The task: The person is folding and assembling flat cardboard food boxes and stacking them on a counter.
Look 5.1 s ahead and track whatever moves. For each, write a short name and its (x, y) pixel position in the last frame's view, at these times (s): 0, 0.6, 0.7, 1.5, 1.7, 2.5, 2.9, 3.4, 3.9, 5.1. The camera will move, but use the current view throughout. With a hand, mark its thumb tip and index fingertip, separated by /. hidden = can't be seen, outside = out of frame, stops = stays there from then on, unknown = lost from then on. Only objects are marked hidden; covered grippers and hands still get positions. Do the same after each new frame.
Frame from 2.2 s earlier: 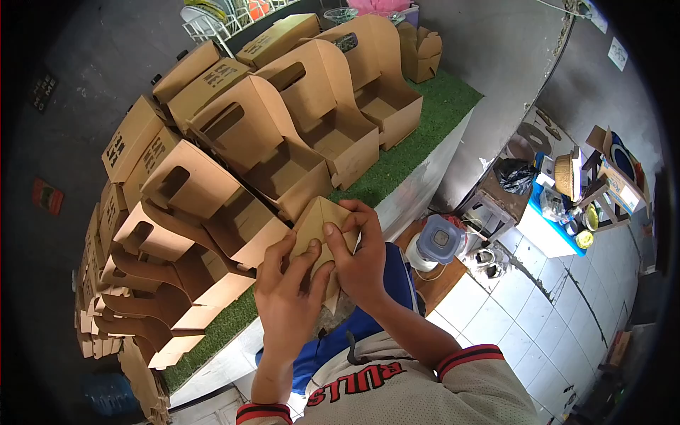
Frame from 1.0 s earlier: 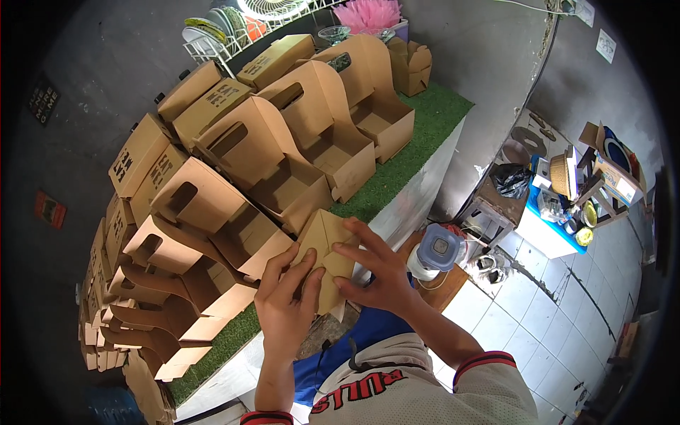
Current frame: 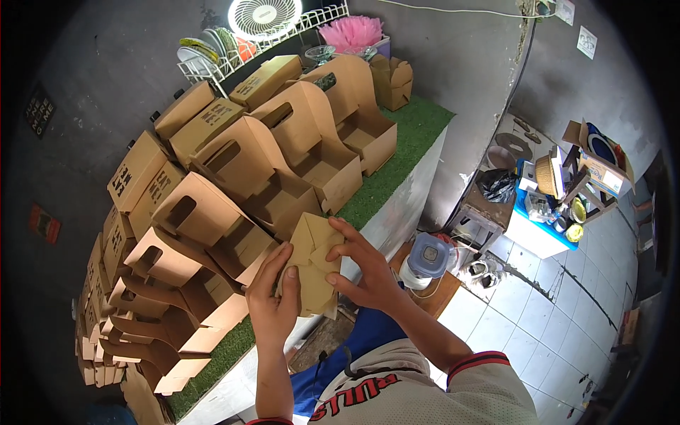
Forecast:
left hand: (290, 268)/(286, 247) (298, 274)/(284, 246) (300, 274)/(284, 245) (310, 272)/(300, 255) (312, 273)/(302, 257) (310, 273)/(306, 254) (307, 274)/(308, 258) (296, 270)/(303, 245) (285, 269)/(300, 242) (284, 267)/(301, 239)
right hand: (329, 277)/(332, 257) (335, 294)/(327, 255) (335, 293)/(325, 256) (345, 292)/(326, 264) (345, 290)/(326, 266) (343, 287)/(334, 265) (342, 282)/(332, 256) (335, 280)/(326, 250) (334, 274)/(325, 247) (331, 273)/(317, 240)

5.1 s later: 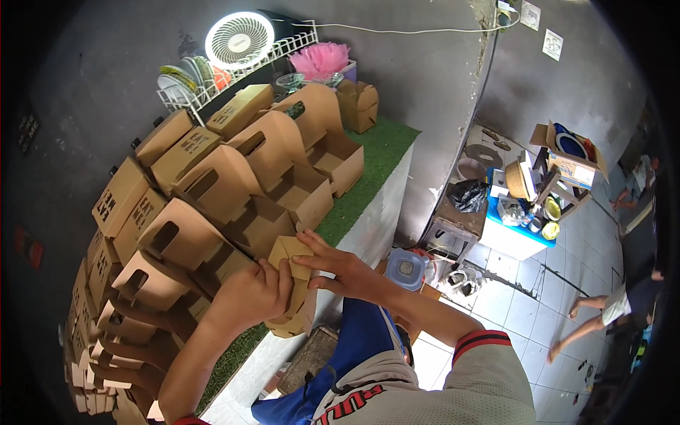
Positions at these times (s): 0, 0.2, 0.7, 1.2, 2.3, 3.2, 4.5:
brown cardboard takeout box: (292, 285) (294, 285) (291, 286) (298, 279) (393, 132) (382, 126) (379, 144)
brown cardboard takeout box: (358, 106) (358, 106) (358, 106) (358, 106) (358, 106) (358, 106) (404, 92)
left hand: (265, 288)/(279, 260) (266, 287)/(281, 259) (282, 286)/(280, 257) (319, 317)/(264, 260) (306, 271)/(304, 256) (387, 136)/(373, 96) (376, 163)/(388, 141)
right hand: (309, 290)/(294, 259) (310, 286)/(292, 258) (315, 278)/(300, 262) (325, 283)/(310, 268) (382, 158)/(414, 142) (370, 104)/(369, 82) (423, 78)/(420, 80)

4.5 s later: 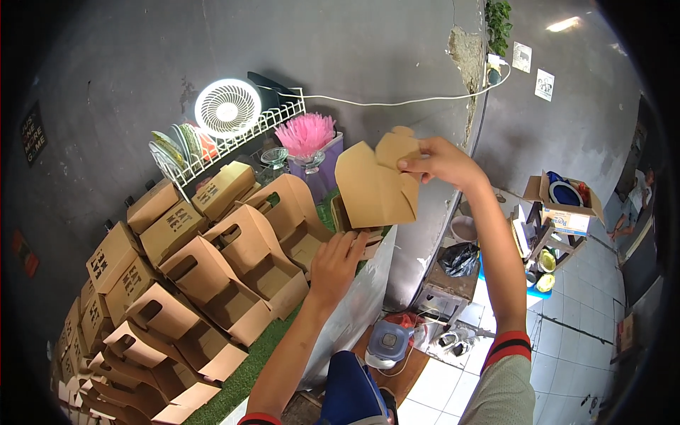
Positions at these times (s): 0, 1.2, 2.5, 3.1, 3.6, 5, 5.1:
brown cardboard takeout box: (356, 232) (365, 238) (369, 233) (358, 240) (358, 240) (368, 223) (360, 219)
brown cardboard takeout box: (379, 183) (357, 193) (356, 200) (358, 204) (362, 205) (363, 194) (347, 194)
left hand: (352, 252)/(364, 231) (354, 246)/(358, 226) (360, 249)/(360, 224) (364, 292)/(365, 268) (350, 318)/(355, 299) (332, 182)/(332, 167) (290, 226)/(295, 212)
right hand: (401, 164)/(400, 162) (366, 195)/(376, 184) (378, 208)/(371, 196) (380, 202)/(379, 197) (363, 246)/(411, 214) (349, 235)/(381, 203) (349, 231)/(380, 199)

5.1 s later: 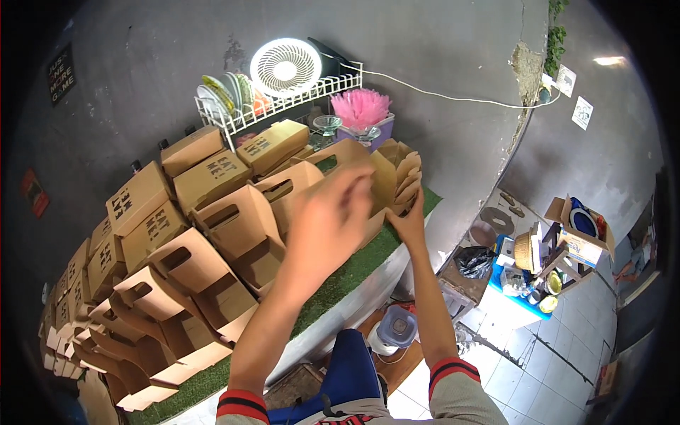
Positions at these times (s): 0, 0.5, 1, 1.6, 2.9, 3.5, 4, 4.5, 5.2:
brown cardboard takeout box: (399, 201) (407, 183) stops
brown cardboard takeout box blank: hidden (87, 413) (97, 410) (99, 409) outside outside outside stops
left hand: (358, 189)/(363, 177) outside (128, 422)/(119, 416) (119, 406)/(119, 409) unknown
right hand: (387, 210)/(422, 185) (419, 316)/(425, 311) (396, 292)/(402, 287) (404, 305)/(410, 301) unknown

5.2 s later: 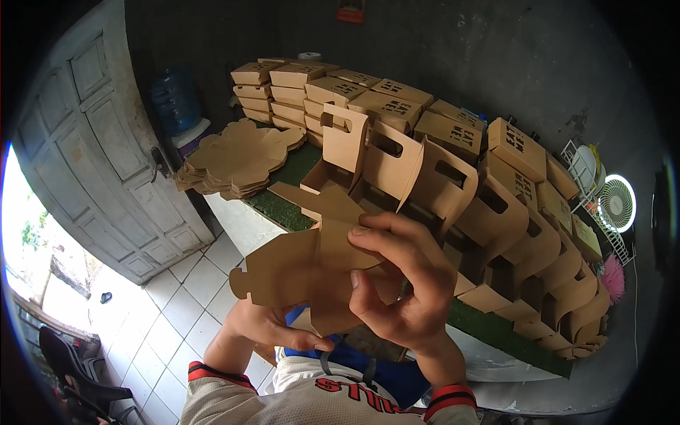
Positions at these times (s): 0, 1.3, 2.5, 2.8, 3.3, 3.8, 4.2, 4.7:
brown cardboard takeout box blank: (319, 260) (313, 231) (324, 244) (327, 244) (330, 243) (342, 268) (338, 249) (352, 246)
left hand: (329, 346)/(334, 271) (321, 285)/(317, 245) (324, 294)/(308, 238) (324, 285)/(312, 238) (316, 303)/(320, 275) (286, 296)/(299, 283) (280, 288)/(296, 258) (315, 339)/(344, 265)
right hand: (355, 275)/(360, 233) (341, 277)/(346, 268) (334, 309)/(335, 281) (336, 309)/(340, 278) (347, 327)/(363, 284) (382, 253)/(362, 231) (359, 305)/(357, 289) (361, 288)/(362, 276)

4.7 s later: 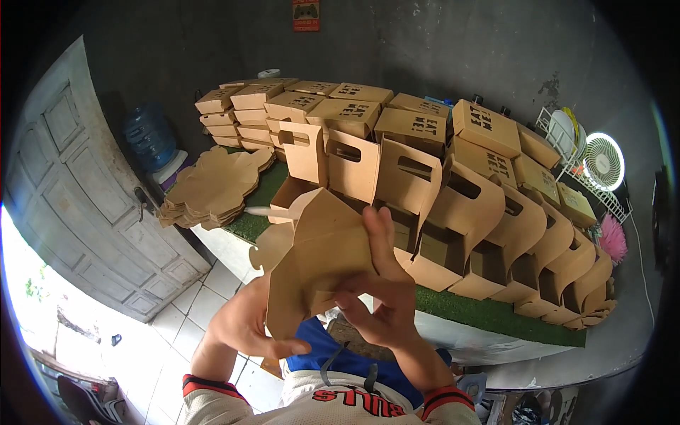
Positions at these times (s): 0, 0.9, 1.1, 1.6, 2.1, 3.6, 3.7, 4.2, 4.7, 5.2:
brown cardboard takeout box blank: (317, 260) (328, 255) (328, 255) (329, 244) (326, 244) (342, 276) (342, 276) (338, 276) (417, 231) (344, 241)
left hand: (296, 354)/(312, 280) (346, 314)/(321, 260) (348, 309)/(323, 260) (335, 288)/(316, 251) (334, 291)/(310, 250) (351, 312)/(338, 252) (352, 312)/(338, 252) (343, 308)/(331, 245) (308, 301)/(256, 213) (337, 299)/(306, 235)
right hand: (330, 300)/(331, 288) (354, 272)/(359, 274) (357, 271)/(364, 274) (390, 320)/(395, 303) outside (374, 291)/(373, 263) (378, 286)/(374, 262) (366, 326)/(361, 275) (446, 306)/(477, 236) (365, 297)/(396, 225)

